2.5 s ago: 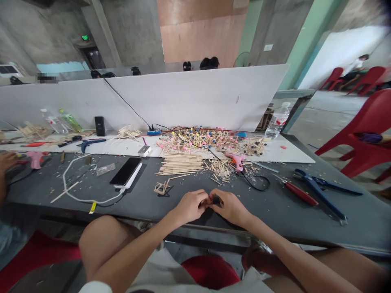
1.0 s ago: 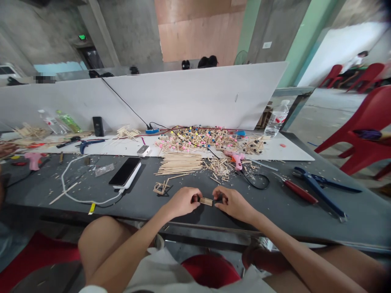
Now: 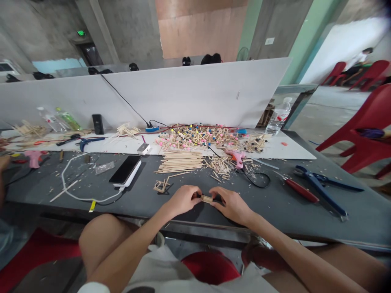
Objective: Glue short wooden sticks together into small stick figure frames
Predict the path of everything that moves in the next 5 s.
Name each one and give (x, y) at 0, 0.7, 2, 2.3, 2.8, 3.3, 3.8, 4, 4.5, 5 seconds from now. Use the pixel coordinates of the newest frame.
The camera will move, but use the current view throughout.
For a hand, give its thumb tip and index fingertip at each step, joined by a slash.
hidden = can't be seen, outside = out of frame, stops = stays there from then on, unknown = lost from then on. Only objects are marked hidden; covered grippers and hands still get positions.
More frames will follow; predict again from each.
left hand: (201, 199)/(202, 198) (201, 203)/(201, 200) (201, 199)/(200, 202) (205, 206)/(204, 201) (205, 207)/(203, 207) (208, 205)/(205, 205) (204, 205)/(205, 207) (201, 207)/(204, 208) (201, 207)/(204, 207) (207, 205)/(206, 204)
right hand: (214, 203)/(210, 194) (216, 203)/(209, 193) (214, 199)/(211, 196) (212, 202)/(208, 201) stops

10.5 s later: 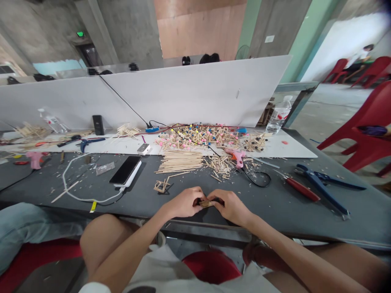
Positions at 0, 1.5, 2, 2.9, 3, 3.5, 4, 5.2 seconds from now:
left hand: (200, 208)/(206, 205) (199, 208)/(208, 204) (203, 207)/(206, 207) (202, 207)/(207, 207) (204, 206)/(207, 206) (209, 205)/(208, 205) (201, 207)/(205, 204) (203, 208)/(203, 204)

